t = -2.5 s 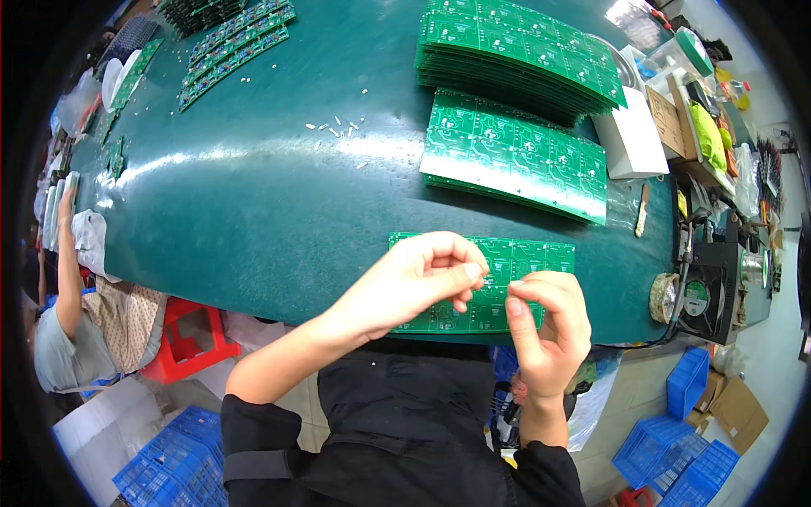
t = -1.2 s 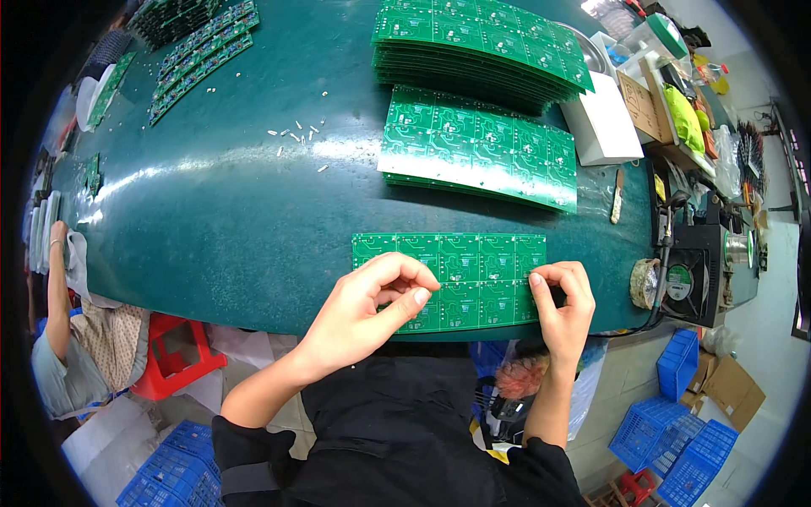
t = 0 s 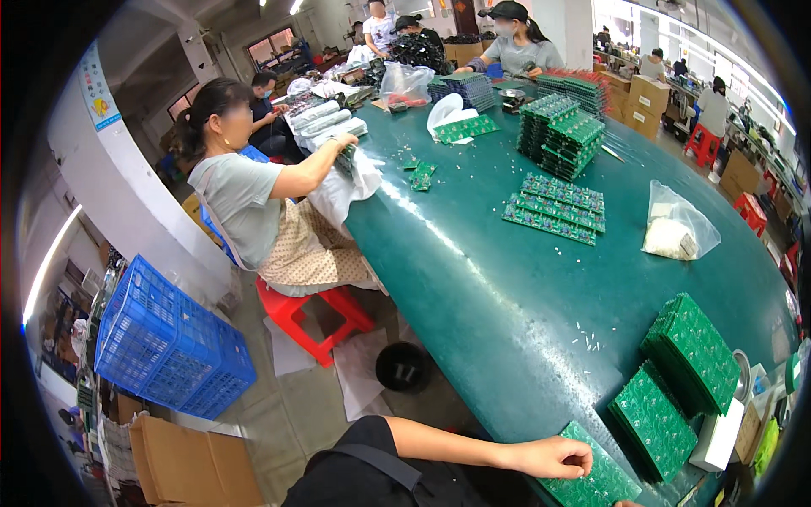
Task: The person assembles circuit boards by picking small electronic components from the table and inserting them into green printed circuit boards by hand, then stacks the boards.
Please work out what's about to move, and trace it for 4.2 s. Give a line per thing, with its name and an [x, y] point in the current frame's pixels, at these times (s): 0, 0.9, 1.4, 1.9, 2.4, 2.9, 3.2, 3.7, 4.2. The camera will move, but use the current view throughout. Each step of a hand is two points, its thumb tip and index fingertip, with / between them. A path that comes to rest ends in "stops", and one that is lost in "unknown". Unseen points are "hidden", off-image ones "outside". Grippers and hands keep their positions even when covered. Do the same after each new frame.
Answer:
left hand: [581, 475]/[581, 474] [536, 453]/[540, 450] [537, 456]/[542, 454] [538, 456]/[544, 453] [535, 463]/[541, 461] [568, 455]/[571, 453] [563, 466]/[569, 462] [586, 348]/[596, 335] [586, 344]/[585, 340]
right hand: [621, 503]/[625, 504] outside/[620, 506] outside outside outside/[631, 506] [590, 500]/[607, 491] [565, 473]/[577, 469] [557, 480]/[564, 477] [555, 479]/[562, 476]

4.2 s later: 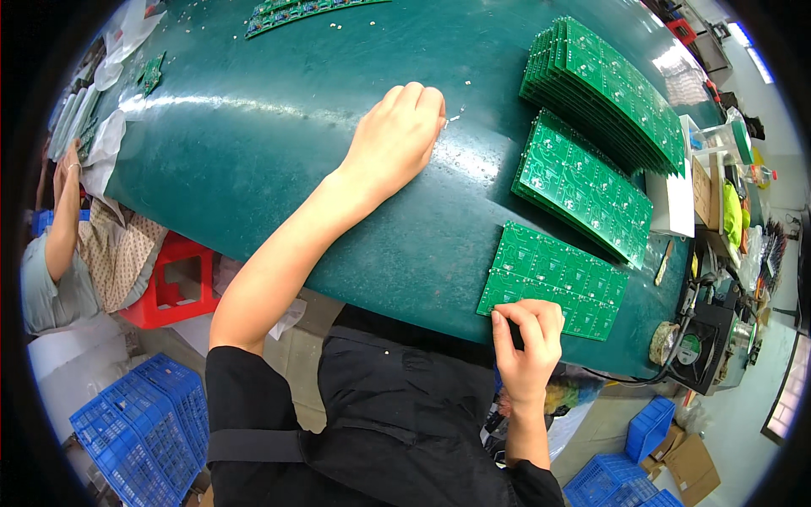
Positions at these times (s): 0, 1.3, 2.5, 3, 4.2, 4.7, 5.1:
left hand: [437, 121]/[433, 116] [488, 288]/[485, 275] [425, 136]/[423, 132] [439, 150]/[450, 139] [502, 239]/[509, 224] [433, 144]/[435, 135] [437, 145]/[431, 139]
right hand: [496, 314]/[503, 310] [504, 321]/[514, 306] [524, 322]/[534, 325] [521, 318]/[533, 322] [555, 332]/[562, 329] [552, 328]/[559, 325] [547, 329]/[556, 327]

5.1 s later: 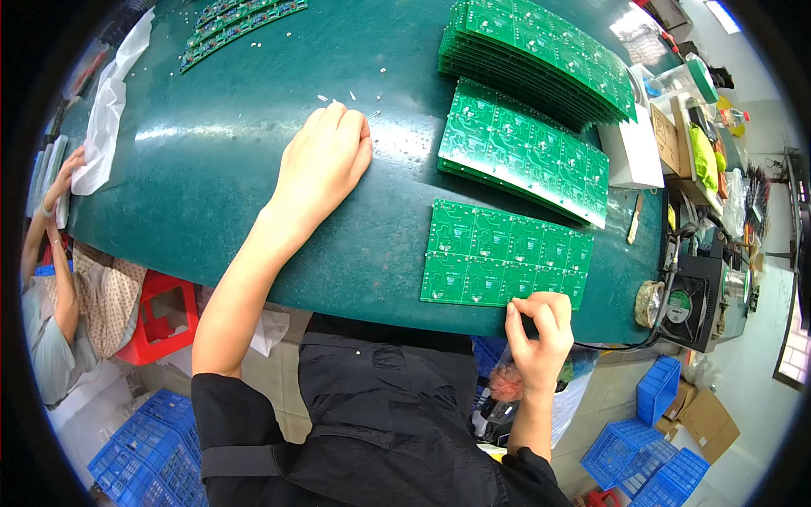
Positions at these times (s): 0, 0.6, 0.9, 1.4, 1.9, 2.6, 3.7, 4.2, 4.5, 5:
small white electronic components: hidden [445, 235] [508, 313] [497, 308] [485, 306] [479, 300] [476, 298] [482, 299] [484, 305] hidden
left hand: [363, 139]/[355, 134] [437, 225]/[429, 204] [501, 308]/[500, 284] [493, 309]/[499, 294] [484, 306]/[490, 298] [474, 301]/[481, 293] [474, 298]/[480, 290] [478, 296]/[484, 281] [482, 301]/[487, 279] [431, 292]/[442, 271]
right hand: [511, 307]/[519, 304] [517, 310]/[522, 300] [517, 323]/[529, 309] [545, 311]/[551, 303] [542, 309]/[549, 302] [539, 312]/[546, 302] [538, 310]/[543, 305] [537, 314]/[546, 300] [494, 311]/[502, 304] [571, 307]/[577, 309]

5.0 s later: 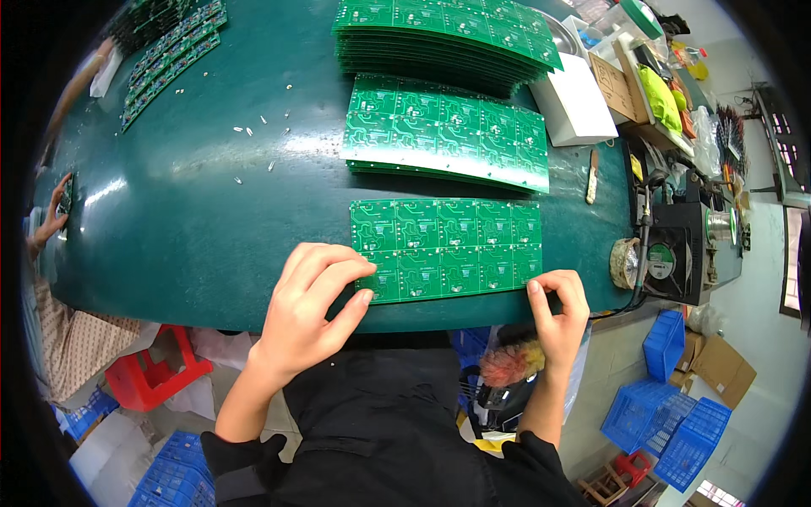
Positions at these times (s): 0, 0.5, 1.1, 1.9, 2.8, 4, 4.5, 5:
left hand: [363, 295]/[366, 273] [363, 314]/[362, 261] [361, 306]/[363, 262] [342, 287]/[340, 251] [374, 305]/[369, 252] unknown
right hand: [533, 282]/[539, 283] [531, 281]/[537, 282] [525, 282]/[532, 283] [454, 289]/[457, 271] [468, 286]/[473, 284] [468, 292]/[472, 286] [464, 292]/[466, 287] [465, 289]/[464, 287]

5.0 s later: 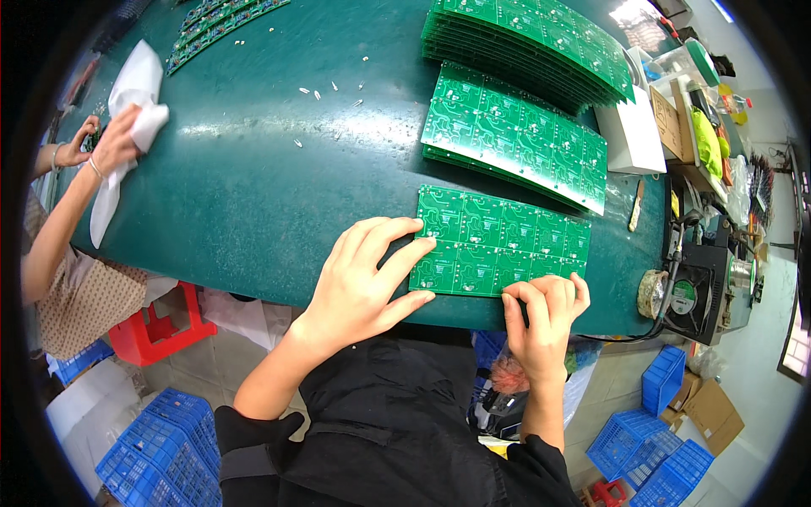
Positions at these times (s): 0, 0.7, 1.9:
green printed circuit board panel: [502, 243] [502, 243] [531, 136]
left hand: [422, 294]/[429, 243] [418, 290]/[427, 236] [440, 123]/[436, 80]
right hand: [509, 294]/[511, 292] [519, 289]/[525, 277] [606, 204]/[619, 181]

